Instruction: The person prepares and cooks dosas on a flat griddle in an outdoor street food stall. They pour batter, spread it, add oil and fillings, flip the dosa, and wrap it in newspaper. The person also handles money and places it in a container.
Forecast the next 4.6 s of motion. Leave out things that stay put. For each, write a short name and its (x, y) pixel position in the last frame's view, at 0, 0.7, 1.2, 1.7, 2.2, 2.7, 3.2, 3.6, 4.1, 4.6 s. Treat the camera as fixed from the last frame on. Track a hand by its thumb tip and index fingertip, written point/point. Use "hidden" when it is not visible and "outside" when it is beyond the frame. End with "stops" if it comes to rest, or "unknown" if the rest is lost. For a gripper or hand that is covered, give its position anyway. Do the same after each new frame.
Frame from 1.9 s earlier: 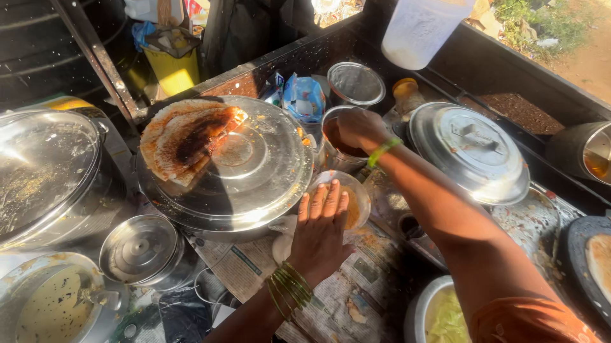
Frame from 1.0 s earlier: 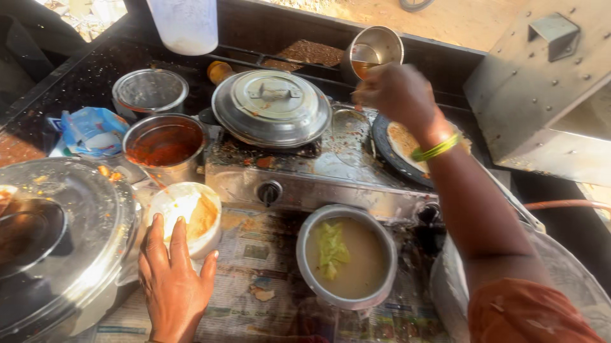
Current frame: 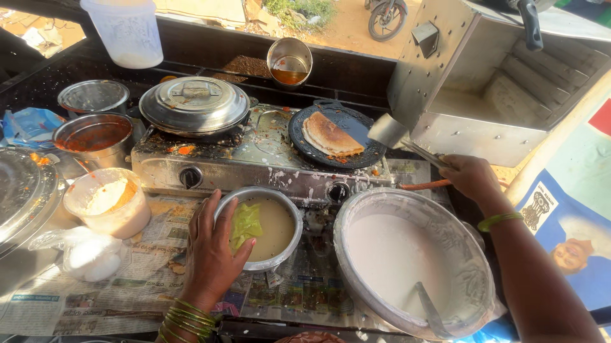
steel spatula: (412, 147) (347, 149) outside outside outside (206, 293) stops
golden cooked dosa: (331, 135) (305, 113) outside outside outside outside hidden hidden hidden hidden
left hand: (252, 242)/(233, 198) (238, 279)/(215, 240) outside outside outside outside outside outside outside outside
right hand: (437, 170)/(437, 157) (352, 161)/(354, 146) outside outside (232, 304)/(238, 291) outside outside outside outside outside

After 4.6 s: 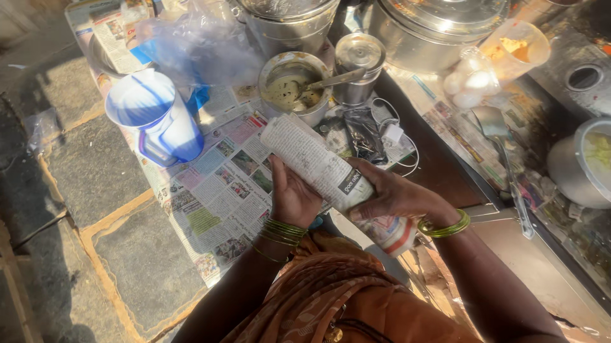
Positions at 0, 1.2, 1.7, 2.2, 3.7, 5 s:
newspaper wrapping sheet: (334, 179) (607, 171) outside outside outside hidden
green wiping cloth: (600, 152) (600, 152) (600, 152) (600, 152) (600, 152) outside
left hand: (279, 159)/(307, 140) (509, 141)/(498, 145) outside outside (605, 218)/(579, 224) (571, 167)/(589, 110)
right hand: (353, 221)/(338, 163) (570, 216)/(595, 178) outside outside outside outside

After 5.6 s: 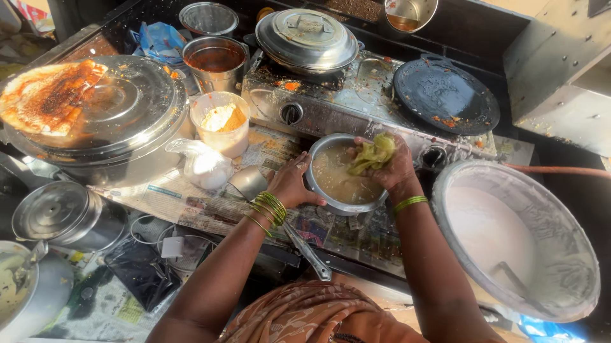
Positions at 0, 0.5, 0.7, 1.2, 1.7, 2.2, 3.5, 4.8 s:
green wiping cloth: (374, 153) (353, 133) (349, 135) (437, 112) (423, 41) (411, 107) (334, 164) (334, 164)
steel batter ladle: (513, 280) (513, 280) (513, 280) (513, 280) hidden hidden (497, 209) (445, 51)
left hand: (324, 209)/(307, 153) (324, 207)/(304, 156) (319, 188)/(311, 150) (314, 145)/(320, 131) (349, 124)/(356, 111) (341, 144)/(348, 131) (413, 220)/(419, 179) (300, 132)/(299, 117)
right hand: (387, 134)/(369, 138) (340, 132)/(343, 145) (340, 140)/(339, 136) (451, 118)/(456, 113) (426, 52)/(430, 46) (414, 121)/(410, 115) (528, 235)/(524, 225) (455, 88)/(461, 79)

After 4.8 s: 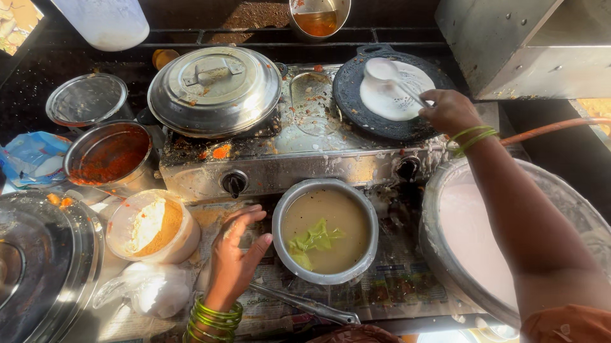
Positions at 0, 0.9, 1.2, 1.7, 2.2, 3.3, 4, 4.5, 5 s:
steel spatula: (277, 295) (284, 328) (293, 331) (382, 132) hidden (432, 108) (229, 226) (151, 200) (175, 209)
steel batter ladle: (403, 86) (502, 140) (545, 279) (573, 281) stops
domed steel pan lid with handle: (215, 89) (215, 89) (215, 89) (215, 89) (233, 99) (6, 139) outside outside outside
left hand: (266, 240)/(259, 220) (265, 323)/(276, 306) (271, 326)/(285, 317) (285, 237)/(303, 182) (234, 89)/(230, 74) outside outside outside outside
right hand: (424, 116)/(426, 103) (532, 185)/(525, 164) (552, 250)/(542, 229) (441, 206)/(424, 165) (365, 48)/(366, 48) (474, 184)/(474, 152) (298, 227)/(284, 199) (208, 187)/(190, 175) (246, 236)/(238, 219)

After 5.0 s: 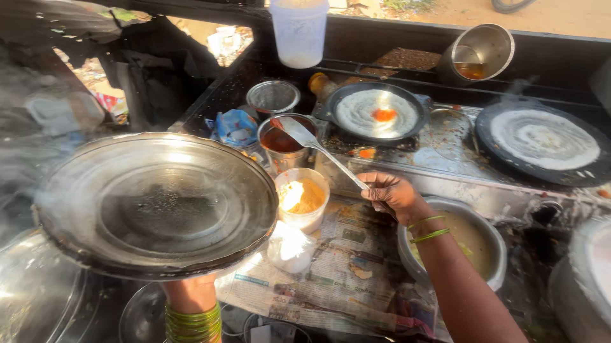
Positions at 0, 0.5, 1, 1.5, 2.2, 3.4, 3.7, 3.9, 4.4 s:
steel spatula: (327, 154) (602, 143) outside outside (314, 151) outside outside outside (464, 94)
domed steel pan lid with handle: (158, 205) (230, 160) (285, 145) (297, 126) (119, 234) outside (544, 97) (525, 143) (525, 143)
left hand: (170, 235)/(177, 207) (231, 182)/(233, 160) (274, 160)/(272, 136) (284, 146)/(285, 127) (115, 226)/(118, 204) (560, 24)/outside (545, 75)/(543, 61) (525, 93)/(531, 61) (401, 206)/(396, 204)
right hand: (366, 192)/(359, 181) outside outside outside (340, 140)/(330, 143) outside outside outside (501, 134)/(491, 114)

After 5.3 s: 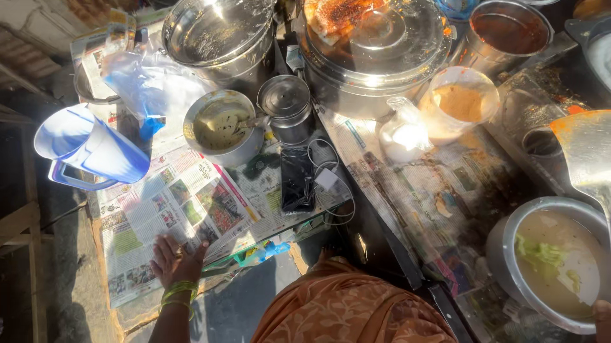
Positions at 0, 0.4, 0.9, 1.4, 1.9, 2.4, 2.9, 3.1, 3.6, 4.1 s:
steel spatula: (597, 181) (594, 216) outside outside outside outside outside outside (593, 250) (570, 240)
left hand: (206, 241)/(160, 231) (201, 234)/(169, 223) (412, 190)/(418, 164) (444, 191)/(453, 167) (449, 199)/(451, 178) (448, 208)/(450, 187) (446, 218)/(453, 196) (443, 219)/(450, 197) (405, 157)/(409, 131) (310, 112)/(310, 111)
right hand: (570, 294)/(597, 280) (582, 316)/outside outside outside outside outside outside outside outside/(610, 332) (451, 223)/(458, 201)

